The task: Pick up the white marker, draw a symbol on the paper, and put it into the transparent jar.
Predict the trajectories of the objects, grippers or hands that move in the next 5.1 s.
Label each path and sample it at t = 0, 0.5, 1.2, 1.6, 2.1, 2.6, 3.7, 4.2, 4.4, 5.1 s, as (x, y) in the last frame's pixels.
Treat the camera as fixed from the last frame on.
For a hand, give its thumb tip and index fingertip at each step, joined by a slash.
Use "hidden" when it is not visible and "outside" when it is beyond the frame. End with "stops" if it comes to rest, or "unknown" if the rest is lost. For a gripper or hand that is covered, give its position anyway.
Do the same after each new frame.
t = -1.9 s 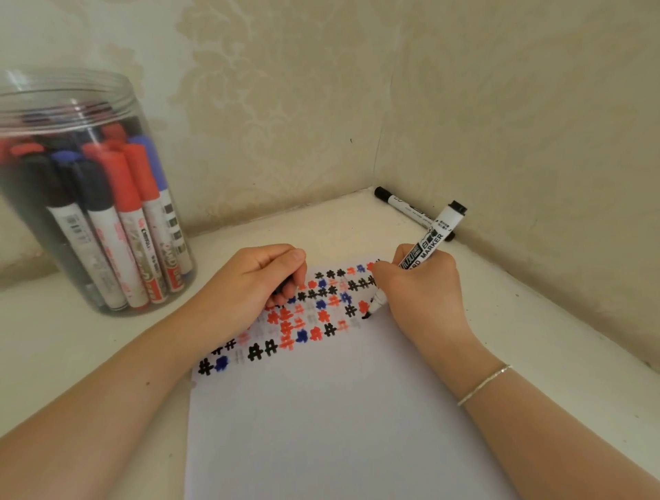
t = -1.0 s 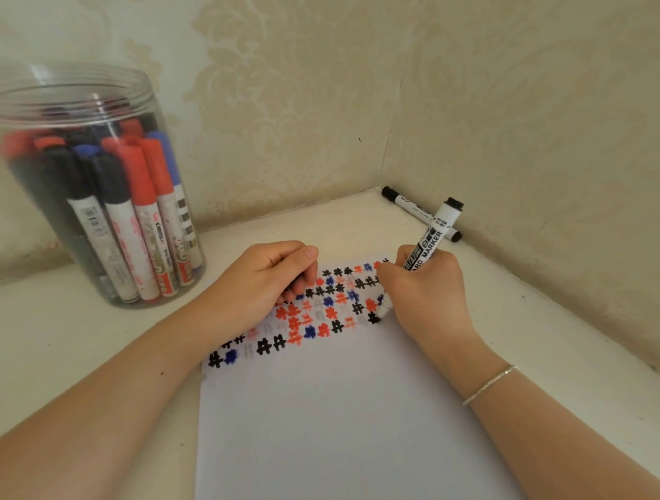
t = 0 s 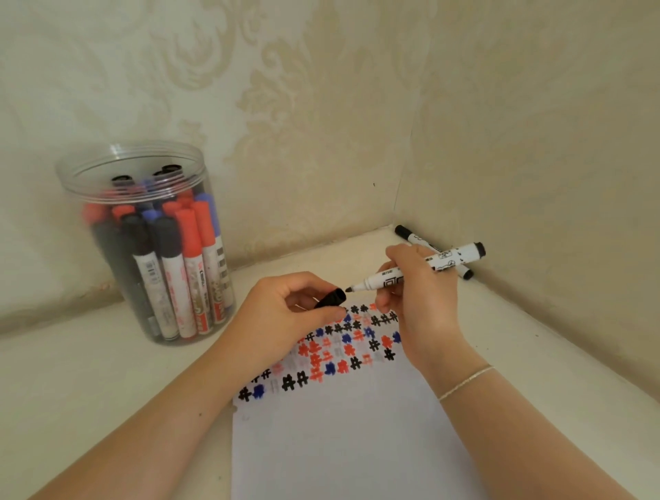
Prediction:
white marker with black cap: (418, 269) (378, 280) (335, 288) (338, 271) outside (81, 92) (81, 84) (67, 102) (59, 99) (55, 87)
transparent jar of markers: (157, 247) (157, 247) (157, 247) (157, 247) (157, 247) (157, 247) (157, 247) (157, 247) (157, 247) (159, 262)
left hand: (348, 313)/(348, 293) (350, 302)/(350, 293) (314, 264)/(299, 323) (319, 249)/(317, 260) outside (91, 28)/outside (77, 17)/outside (54, 29)/(44, 12) (58, 31)/(48, 13) (53, 11)/outside
right hand: (386, 254)/(388, 255) (350, 261)/(356, 280) (357, 237)/(383, 265) (374, 234)/(395, 260) (134, 45)/(108, 44) (170, 176)/(147, 191) (124, 210)/(127, 209) (156, 195)/(133, 181) (154, 184)/(115, 184) (161, 190)/(117, 178)

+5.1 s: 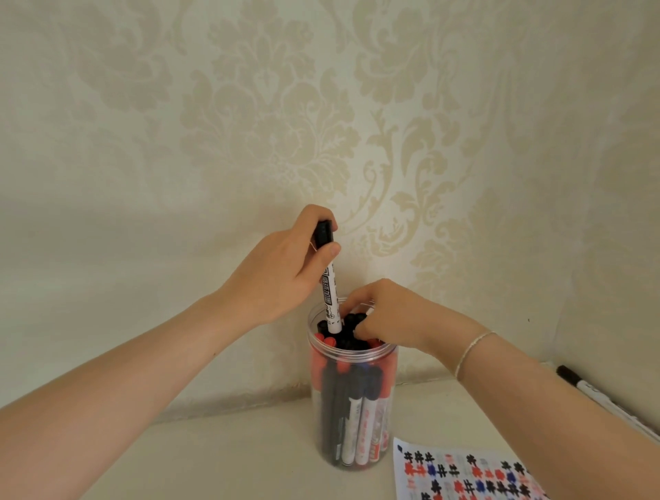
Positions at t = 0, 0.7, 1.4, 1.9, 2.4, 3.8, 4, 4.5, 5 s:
white marker with black cap: (329, 278) (362, 299) (377, 342) hidden hidden hidden hidden hidden hidden
white whiteboard marker with black cap: (610, 403) (610, 403) (610, 403) (610, 403) (597, 396) (600, 373) (586, 382) (634, 416) (640, 463)
transparent jar of markers: (354, 387) (364, 399) (370, 402) (363, 379) stops
left hand: (338, 242)/(337, 228) (372, 257)/(378, 230) (398, 337)/(409, 338) (362, 324)/(357, 343) (578, 348)/(578, 374) (601, 404)/(594, 441) (608, 425)/(589, 437) (519, 465)/(546, 469) (531, 498)/outside
right hand: (359, 329)/(332, 317) (383, 361)/(351, 333) (398, 353)/(380, 339) (377, 309)/(364, 299) (616, 416)/(593, 385) (550, 377)/(580, 401) (539, 389)/(569, 413) (582, 395)/(589, 413) (588, 488)/(604, 495)

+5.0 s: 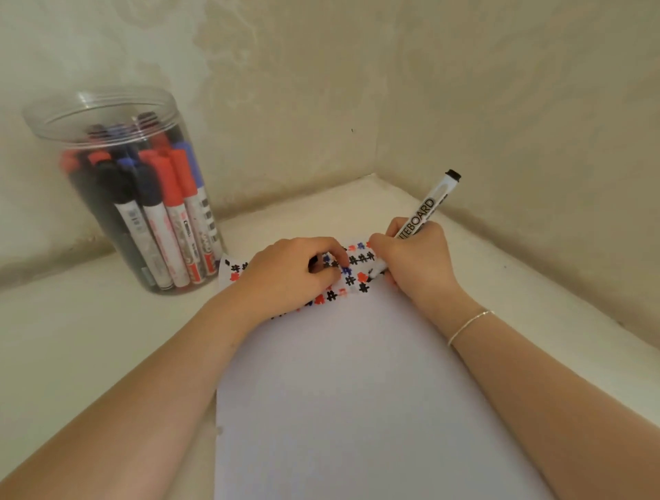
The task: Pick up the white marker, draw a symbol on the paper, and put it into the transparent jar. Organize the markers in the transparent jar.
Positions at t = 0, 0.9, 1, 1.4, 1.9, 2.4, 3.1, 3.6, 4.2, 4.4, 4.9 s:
white whiteboard marker with black cap: (417, 221) (411, 218) (404, 216) (407, 216) (402, 214) (424, 215) (391, 224) (369, 227) (339, 202) hidden hidden
transparent jar of markers: (136, 194) (136, 194) (136, 194) (136, 194) (136, 194) (136, 194) (136, 194) (136, 194) (136, 194) (136, 194) (148, 203)
left hand: (338, 266)/(349, 266) (378, 314)/(372, 261) (377, 314)/(371, 262) (378, 315)/(370, 262) (378, 316)/(370, 263) (337, 250)/(336, 209) (358, 262)/(357, 249) (362, 222)/(351, 271) (315, 196)/(322, 211) outside/(232, 11) (85, 109)/(107, 82)
right hand: (378, 245)/(386, 245) (378, 246)/(387, 247) (379, 245)/(395, 250) (377, 245)/(393, 248) (380, 246)/(399, 247) (402, 198)/(399, 215) (371, 217)/(389, 235) (400, 192)/(402, 230) (364, 191)/(381, 222) (246, 64)/(228, 31) outside

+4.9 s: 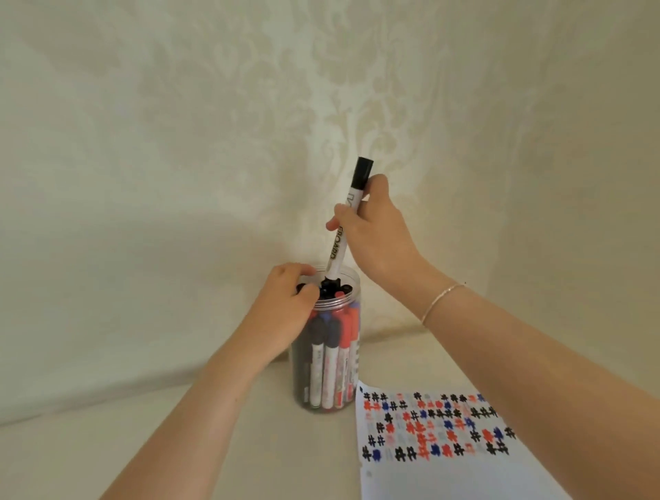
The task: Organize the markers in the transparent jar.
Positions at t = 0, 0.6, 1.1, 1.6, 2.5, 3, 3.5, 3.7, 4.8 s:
white whiteboard marker with black cap: (346, 220) (386, 265) (394, 264) (390, 275) (397, 258) (397, 252) (386, 243) (383, 244) (370, 243)
transparent jar of markers: (325, 343) (345, 352) (352, 350) (352, 354) (354, 350) (352, 346) (350, 344) (356, 344) (360, 344)
left hand: (309, 285)/(320, 267) (338, 333)/(348, 292) (341, 327)/(395, 298) (368, 336)/(385, 310) (361, 327)/(378, 292) (352, 313)/(362, 281) (355, 325)/(336, 292) (333, 304)/(328, 304) (328, 300)/(353, 299)
right hand: (344, 204)/(351, 197) (370, 256)/(389, 239) (377, 258)/(389, 242) (373, 267)/(383, 252) (382, 252)/(395, 237) (383, 244)/(401, 232) (368, 236)/(380, 225) (366, 239)/(379, 228) (352, 240)/(377, 230)

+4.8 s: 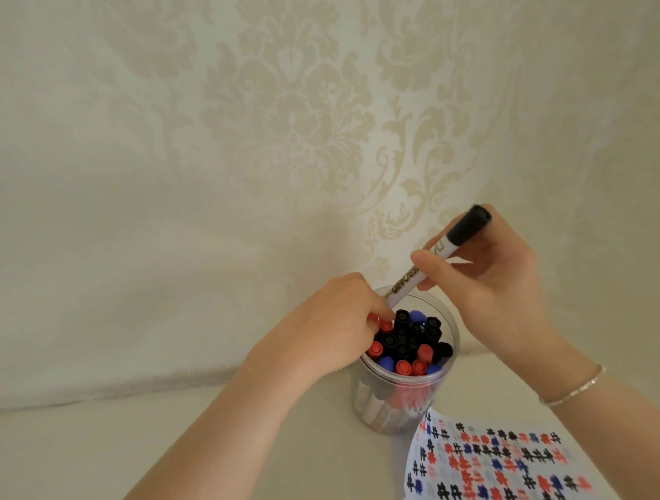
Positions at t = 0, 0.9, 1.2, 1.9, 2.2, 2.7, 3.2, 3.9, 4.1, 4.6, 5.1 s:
white whiteboard marker with black cap: (431, 260) (438, 274) (524, 259) (489, 286) (505, 309) (481, 292) (479, 303) (471, 307) (450, 307) (424, 310) (425, 312)
transparent jar of markers: (402, 364) (417, 368) (418, 368) (420, 373) (416, 365) (415, 355) (411, 354) (424, 353) (429, 362) (425, 356) (433, 355)
left hand: (375, 315)/(401, 316) (408, 332)/(398, 314) (397, 338)/(420, 314) (420, 331)/(406, 314) (396, 317)/(413, 308) (407, 313)/(393, 317) (407, 321)/(408, 309) (412, 313)/(415, 303) (420, 320)/(427, 314) (416, 316)/(417, 321) (425, 312)/(425, 300)
right hand: (411, 255)/(441, 247) (424, 284)/(423, 274) (501, 243)/(508, 236) (447, 268)/(430, 273) (467, 272)/(438, 294) (450, 268)/(438, 296) (441, 275)/(444, 303) (427, 295)/(433, 316) (417, 293)/(440, 305) (425, 280)/(421, 298) (427, 317)/(404, 315)

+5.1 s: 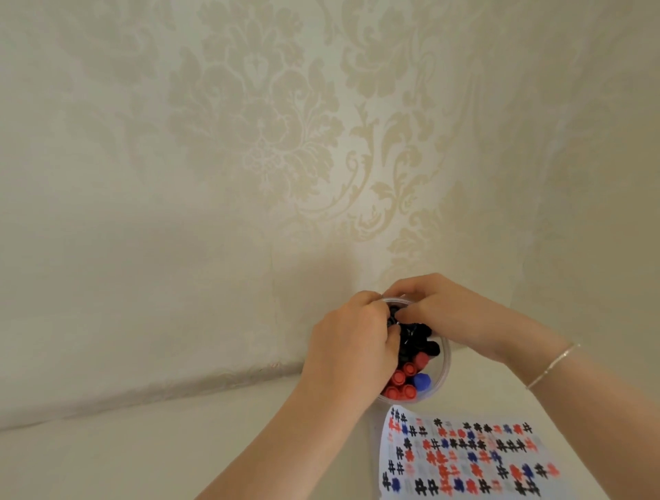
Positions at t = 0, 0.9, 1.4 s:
transparent jar of markers: (405, 354) (336, 318) (358, 355)
left hand: (396, 312)/(397, 300) (328, 230)/(348, 245) (342, 278)/(364, 286)
right hand: (399, 317)/(377, 316) (354, 247)/(347, 245) (369, 290)/(368, 288)

